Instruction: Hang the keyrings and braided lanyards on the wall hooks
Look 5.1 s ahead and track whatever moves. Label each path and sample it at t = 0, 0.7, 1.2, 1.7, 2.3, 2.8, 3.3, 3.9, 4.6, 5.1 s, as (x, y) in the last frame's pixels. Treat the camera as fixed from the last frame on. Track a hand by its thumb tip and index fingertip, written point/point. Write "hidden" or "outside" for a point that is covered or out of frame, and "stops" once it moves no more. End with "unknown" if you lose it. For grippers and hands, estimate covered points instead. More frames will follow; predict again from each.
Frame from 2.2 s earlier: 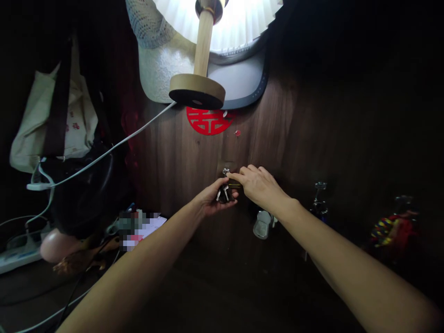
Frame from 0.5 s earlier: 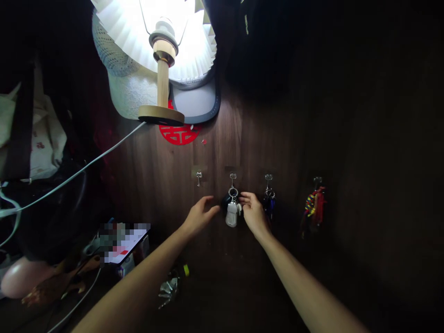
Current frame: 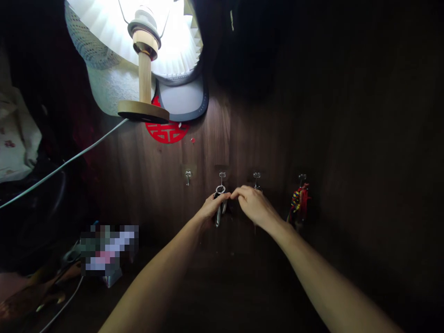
key bunch with large gray fob: (220, 209) (208, 212) (178, 290) stops
key bunch with blue and red tags: (256, 195) (256, 195) (256, 195) (262, 213) (269, 205) (204, 305) (206, 302) stops
red and yellow braided lanyards: (300, 202) (300, 202) (300, 202) (300, 202) (300, 202) (300, 202) (300, 206) (300, 203) (301, 197) (266, 262)
left hand: (230, 192)/(228, 197) (219, 198)/(221, 212) (205, 248)/(199, 236) (275, 194)/(266, 193) (276, 186)/(275, 193) (234, 283)/(233, 278) (306, 210)/(289, 202) (315, 207)/(314, 209) (321, 202)/(316, 205) (279, 275)/(275, 265)
right hand: (240, 195)/(227, 195) (242, 187)/(225, 178) (267, 209)/(262, 195) (270, 213)/(259, 202) (276, 190)/(261, 180) (331, 205)/(322, 194) (319, 203)/(299, 199) (325, 190)/(311, 179) (320, 180)/(306, 181) (326, 187)/(312, 183)

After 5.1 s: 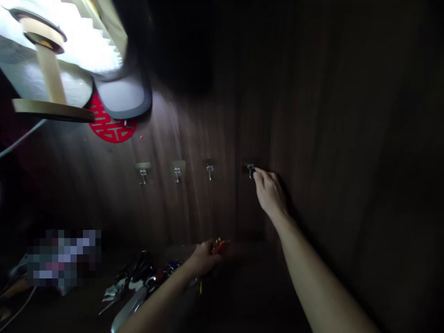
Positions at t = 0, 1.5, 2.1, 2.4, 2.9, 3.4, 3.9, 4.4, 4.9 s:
key bunch with large gray fob: (136, 291) (136, 291) (136, 291) (136, 291) (136, 291) (136, 291) (136, 291) (136, 291) (127, 299)
red and yellow braided lanyards: (219, 248) (183, 261) (183, 261) (183, 261) (183, 261) (183, 261) (183, 261) (181, 252) (175, 254)
left hand: (221, 259)/(221, 250) (110, 297)/(112, 300) (86, 294)/(71, 323) (64, 264)/(69, 297) (45, 265)/(56, 294) unknown
right hand: (256, 175)/(251, 172) (157, 284)/(156, 287) (156, 279)/(161, 296) (161, 255)/(154, 287) (191, 241)/(183, 272) (174, 250)/(175, 268) (167, 276)/(162, 277) (178, 265)/(179, 270) (180, 265)/(181, 269)

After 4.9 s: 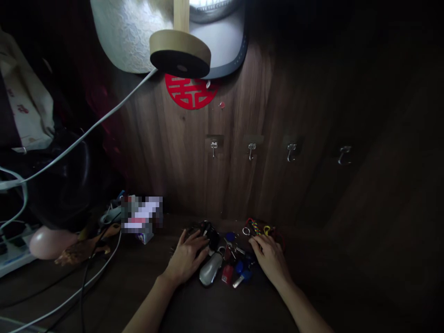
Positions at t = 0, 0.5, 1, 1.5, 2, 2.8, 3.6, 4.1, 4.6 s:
small keyring with yellow tag: hidden hidden (206, 225) (203, 226) (219, 215) (250, 193) (253, 168) stops
key bunch with large gray fob: (211, 261) (218, 281) stops
left hand: (208, 250)/(212, 243) (202, 243)/(208, 232) (198, 230)/(203, 225) (197, 225)/(198, 227) (218, 229)/(217, 236) (213, 227)/(216, 233) (215, 231)/(218, 235) stops
right hand: (252, 240)/(249, 244) (251, 241)/(249, 245) (252, 241)/(250, 245) (253, 239)/(250, 244) (243, 236)/(239, 238) (254, 182)/(252, 187) (255, 157)/(253, 162) (252, 158)/(253, 164) (251, 181)/(249, 181)

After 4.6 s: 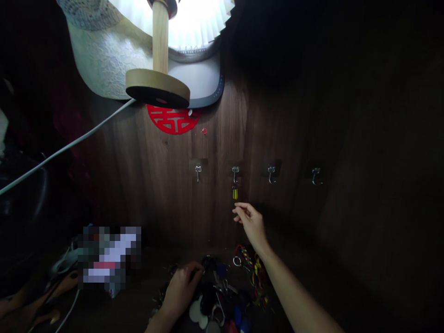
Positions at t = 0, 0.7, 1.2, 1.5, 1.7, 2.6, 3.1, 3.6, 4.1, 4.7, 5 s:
small metal keyring with brass charm: hidden hidden hidden hidden hidden (195, 264) (203, 277) (212, 276) (211, 275) (206, 278) (204, 278)
left hand: (200, 271)/(205, 275) (197, 267)/(201, 268) (162, 253)/(166, 249) (167, 278)/(179, 264) (171, 276)/(176, 267) (190, 260)/(190, 264) (201, 272)/(197, 275) (214, 284)/(211, 281) (208, 278)/(208, 280) (201, 273)/(203, 277) (199, 270)/(199, 271)
right hand: (237, 207)/(235, 206) (231, 272)/(226, 276) (230, 280)/(224, 284) (231, 281)/(224, 284) (230, 281)/(224, 284) (221, 272)/(216, 272) (209, 284)/(206, 282) (219, 277)/(217, 274) (221, 275)/(217, 273) (218, 280)/(215, 275) (214, 283)/(208, 276)

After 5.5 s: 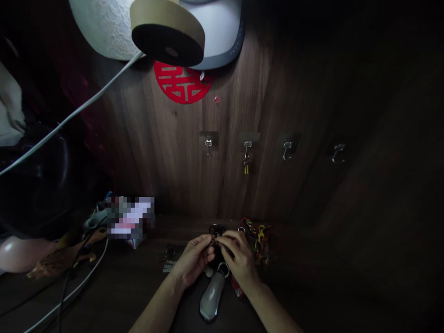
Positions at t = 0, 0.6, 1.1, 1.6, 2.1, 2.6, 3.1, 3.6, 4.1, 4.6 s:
small metal keyring with brass charm: (214, 240) (217, 244) (228, 236) (254, 184) (250, 163) (246, 163) stops
left hand: (212, 237)/(213, 238) (212, 241)/(213, 241) (200, 226)/(201, 231) (211, 237)/(210, 234) (210, 237)/(211, 237) (209, 236)/(211, 237) (209, 238)/(211, 239) (210, 246)/(214, 246) (198, 240)/(204, 237) (165, 254)/(167, 255)
right hand: (223, 244)/(215, 239) (222, 244)/(217, 246) (234, 230)/(232, 232) (258, 177)/(257, 181) (253, 155)/(253, 159) (254, 166)/(254, 169) (247, 214)/(246, 217) (237, 248)/(233, 250) (234, 254)/(229, 257) (234, 254)/(229, 258)

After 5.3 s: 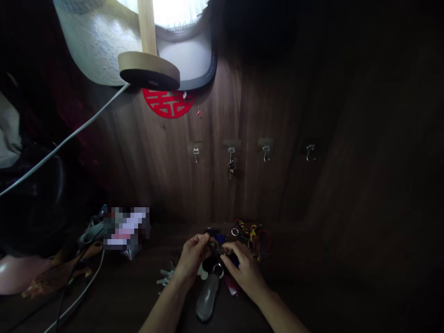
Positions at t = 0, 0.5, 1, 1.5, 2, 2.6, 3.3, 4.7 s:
small dark metal keyring: (214, 248) (218, 248) (225, 244) (224, 246) (222, 247) (233, 234) (235, 169) (232, 168)
left hand: (209, 235)/(209, 242) (216, 240)/(216, 247) (226, 251)/(226, 247) (221, 244)/(226, 252) (216, 242)/(220, 243) (208, 241)/(209, 241) (209, 241)/(210, 244) (209, 244)/(211, 246)
right hand: (225, 255)/(221, 250) (226, 253)/(222, 252) (232, 244)/(229, 242) (232, 245)/(227, 239) (229, 248)/(228, 252) (238, 228)/(236, 231) (239, 164)/(239, 167) (228, 241)/(229, 248)

